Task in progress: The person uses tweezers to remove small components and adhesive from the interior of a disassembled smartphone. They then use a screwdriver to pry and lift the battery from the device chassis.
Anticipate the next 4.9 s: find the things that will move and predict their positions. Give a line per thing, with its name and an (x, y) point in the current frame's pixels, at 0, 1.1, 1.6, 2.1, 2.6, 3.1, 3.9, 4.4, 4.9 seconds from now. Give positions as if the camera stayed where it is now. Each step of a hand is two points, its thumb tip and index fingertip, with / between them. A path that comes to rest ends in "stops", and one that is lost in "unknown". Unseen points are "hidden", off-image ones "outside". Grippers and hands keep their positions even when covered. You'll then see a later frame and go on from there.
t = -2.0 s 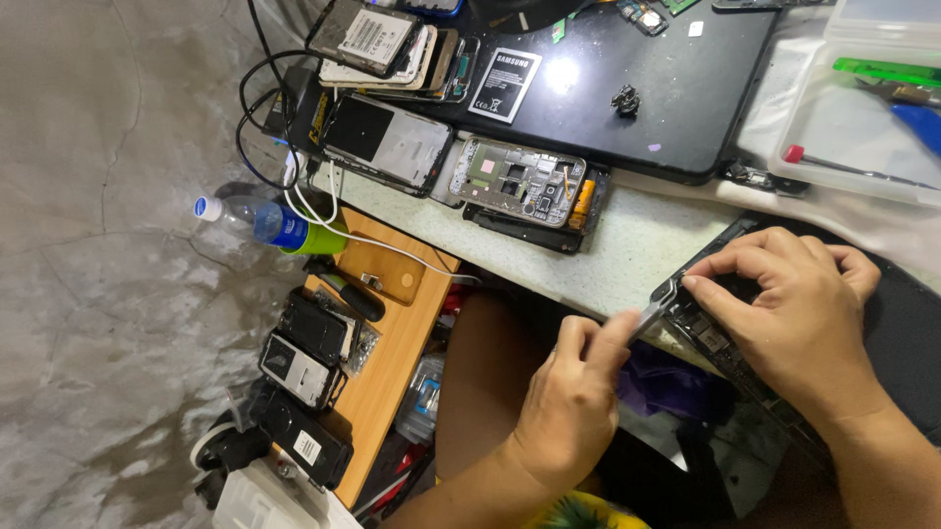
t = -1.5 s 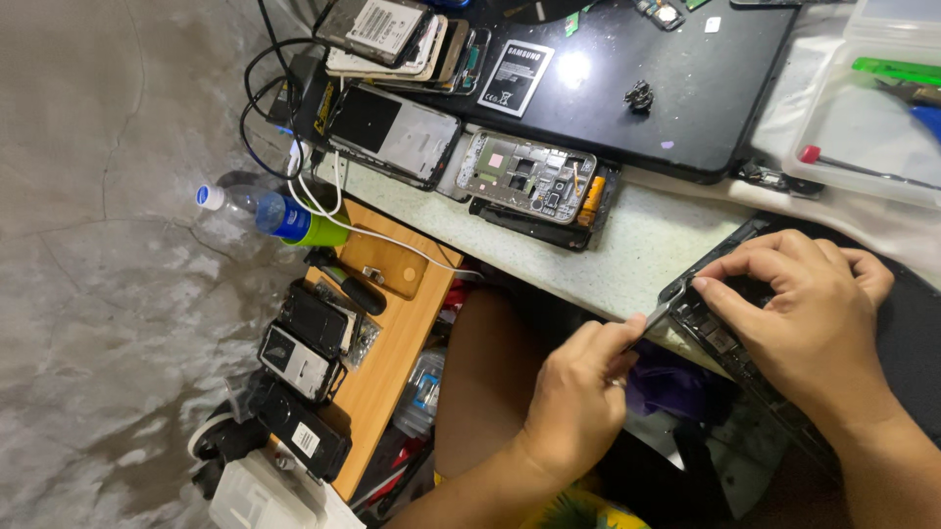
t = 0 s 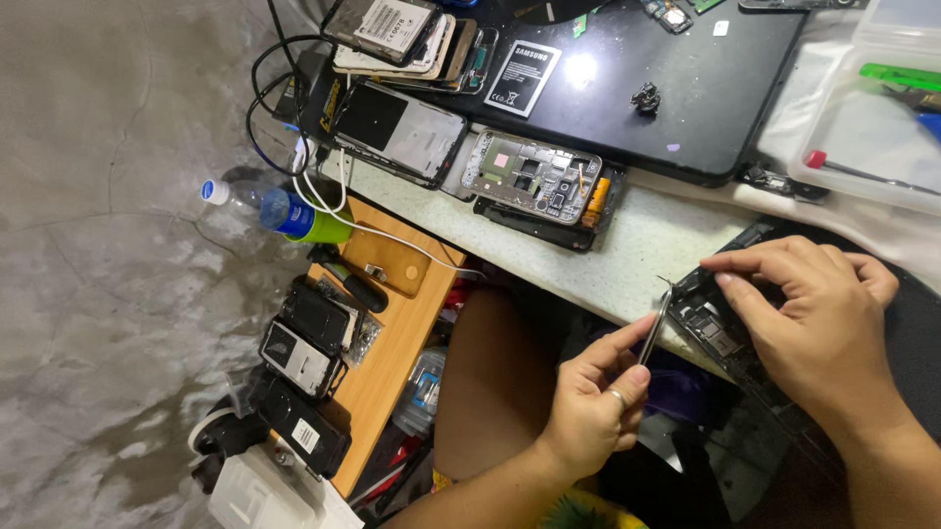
curved metal tweezers: (653, 332) (637, 333) (615, 326) (627, 323) (629, 324) (624, 321) (606, 326) (621, 314) (601, 304)
opened black tablet chassis: (838, 360) (851, 358) (841, 355) (834, 354) (833, 353) (834, 357) (833, 358) (830, 357) (793, 351)
left hand: (645, 371)/(653, 318) (631, 365)/(636, 318) (601, 351)/(615, 314) (582, 367)/(621, 314) (581, 372)/(616, 320) (586, 361)/(614, 318) (588, 350)/(591, 320) (592, 350)/(606, 312) (571, 342)/(583, 304)
right hand: (726, 280)/(716, 268) (733, 285)/(719, 268) (686, 302)/(691, 284) (697, 303)/(699, 295) (706, 303)/(712, 301) (706, 301)/(713, 300) (711, 313)/(720, 316) (804, 277)/(800, 273) (745, 322)/(771, 266)

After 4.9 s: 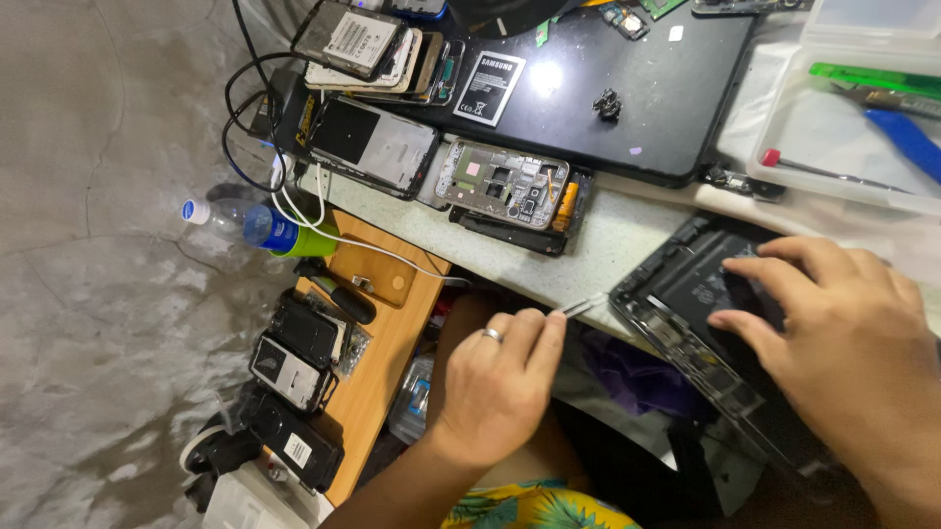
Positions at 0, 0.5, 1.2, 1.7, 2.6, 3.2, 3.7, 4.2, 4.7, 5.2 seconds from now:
curved metal tweezers: (573, 310) (547, 297) (546, 303) (550, 303) (549, 307) (564, 284) (584, 285) (586, 288) (597, 292) (596, 294)
opened black tablet chassis: (765, 350) (731, 337) (732, 346) (729, 342) (727, 337) (696, 366) (688, 374) stops
left hand: (547, 349)/(556, 311) (526, 335)/(532, 300) (519, 330)/(537, 309) (522, 341)/(538, 309) (538, 340)/(538, 321) (549, 314)/(558, 293) (556, 336)/(583, 290) (573, 322)/(593, 292) (564, 329)/(583, 281) (585, 312)/(577, 298)
right hand: (719, 322)/(741, 265) (686, 313)/(707, 259) (685, 318)/(714, 266) (685, 312)/(711, 261) (685, 311)/(710, 260) (671, 347)/(704, 254) (668, 361)/(698, 264) (670, 366)/(696, 270) (670, 366)/(697, 268) (667, 368)/(677, 283)

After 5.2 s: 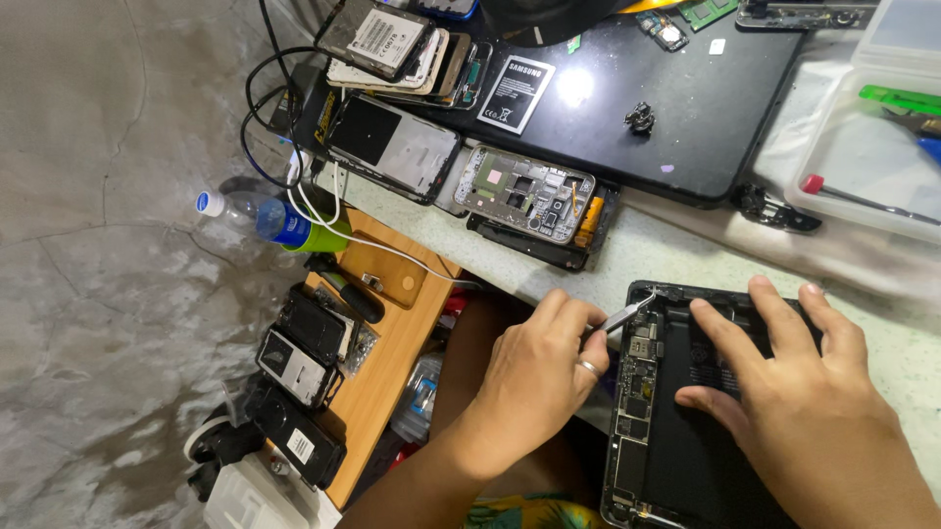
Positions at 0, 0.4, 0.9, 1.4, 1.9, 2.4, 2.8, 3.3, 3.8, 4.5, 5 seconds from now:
curved metal tweezers: (617, 317) (618, 319) (628, 328) (630, 329) (632, 330) (624, 321) (673, 334) (713, 331) stops
opened black tablet chassis: (709, 411) (708, 411) (709, 414) (710, 416) (712, 419) (721, 423) (730, 425) (732, 430) (734, 433) (719, 420) (720, 422)
left hand: (606, 336)/(598, 321) (605, 341)/(601, 326) (617, 356)/(608, 340) (619, 358)/(614, 339) (620, 361)/(615, 333) (612, 345)/(605, 330) (649, 363)/(642, 344) (695, 352)/(689, 339) (693, 350)/(687, 342) (699, 345)/(687, 343) (702, 350)/(695, 339)
right hand: (687, 398)/(703, 310) (686, 399)/(701, 311) (689, 399)/(705, 310) (693, 401)/(707, 308) (691, 403)/(709, 308) (759, 356)/(793, 288) (763, 358)/(804, 297) (765, 360)/(822, 281) (764, 365)/(816, 296) (758, 356)/(846, 283) (759, 357)/(835, 299)

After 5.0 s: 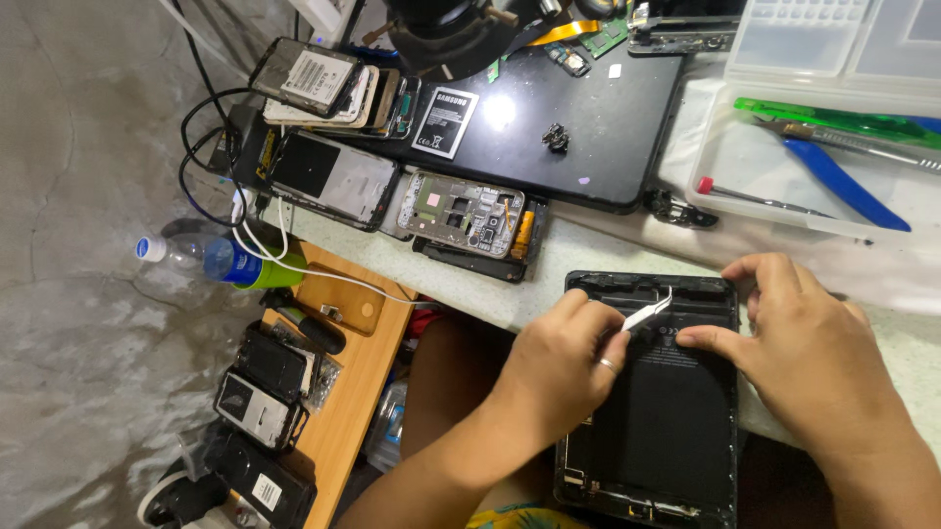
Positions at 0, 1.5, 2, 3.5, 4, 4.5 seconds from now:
curved metal tweezers: (638, 316) (595, 411) (761, 451) hidden hidden hidden
opened black tablet chassis: (648, 400) (663, 398) (758, 373) stops
left hand: (626, 336)/(620, 327) (559, 405)/(567, 388) (729, 467)/(704, 447) (821, 141)/(809, 159) (776, 209)/(809, 204) (799, 161)/(789, 166)
right hand: (681, 339)/(738, 280) (685, 319)/(749, 283) (918, 266)/(919, 270) outside outside (893, 238)/(906, 234)

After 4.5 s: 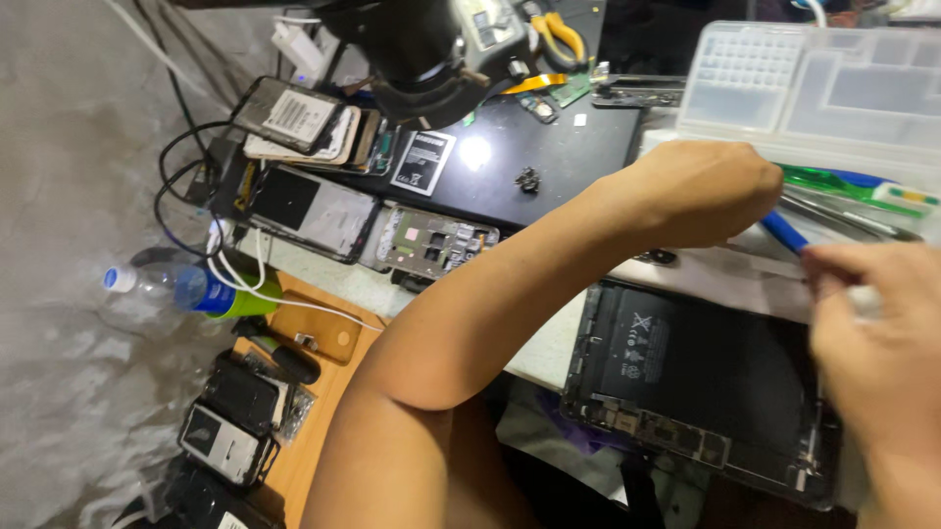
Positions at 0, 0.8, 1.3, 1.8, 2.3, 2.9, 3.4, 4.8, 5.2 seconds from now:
red-capped precision screwdriver: hidden (606, 235) (561, 311) (573, 310) (577, 313) (577, 313) (579, 313) hidden hidden
left hand: (736, 202)/(728, 206) (594, 241)/(593, 228) (534, 329)/(558, 308) (555, 339)/(565, 327) (562, 342)/(568, 337) (563, 343)/(566, 338) (563, 343)/(569, 336) (577, 352)/(575, 343) (579, 349)/(574, 343)
right hand: (811, 271)/(821, 267) (622, 388)/(619, 320) (615, 403)/(614, 325) stops

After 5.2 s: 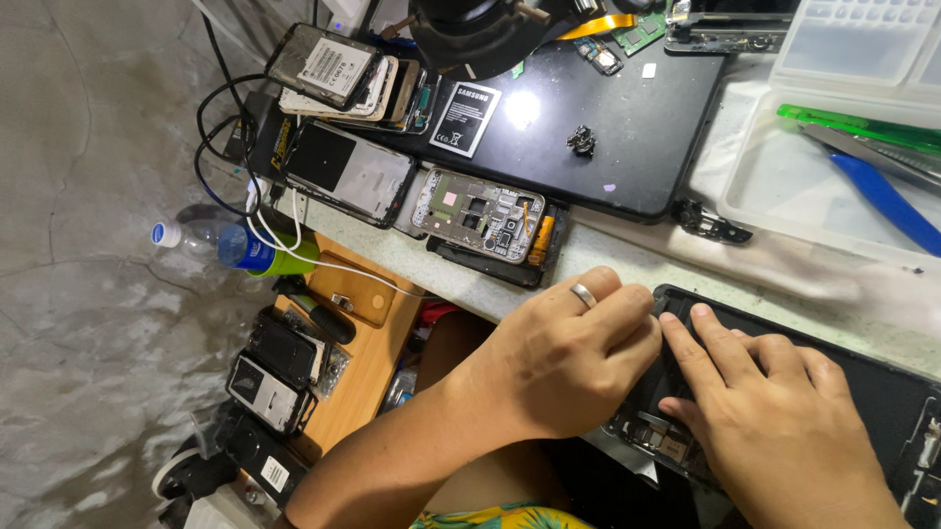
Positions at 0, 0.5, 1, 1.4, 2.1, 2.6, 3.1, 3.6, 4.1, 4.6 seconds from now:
red-capped precision screwdriver: hidden hidden hidden hidden (584, 305) (588, 310) (605, 320) (626, 310) (623, 312) (619, 314)
left hand: (635, 353)/(630, 345) (675, 391)/(656, 367) (649, 339)/(634, 325) (639, 341)/(634, 333) (582, 321)/(572, 309) (588, 330)/(579, 312) (602, 340)/(594, 322) (604, 351)/(600, 344) (682, 373)/(678, 354) (617, 320)/(582, 319)
right hand: (667, 406)/(679, 318) (681, 411)/(707, 363) (666, 405)/(694, 333) (665, 405)/(680, 315) (668, 409)/(681, 324) (669, 406)/(678, 321) (670, 413)/(681, 327) (668, 407)/(676, 321) (693, 412)/(716, 376) (656, 389)/(680, 304)

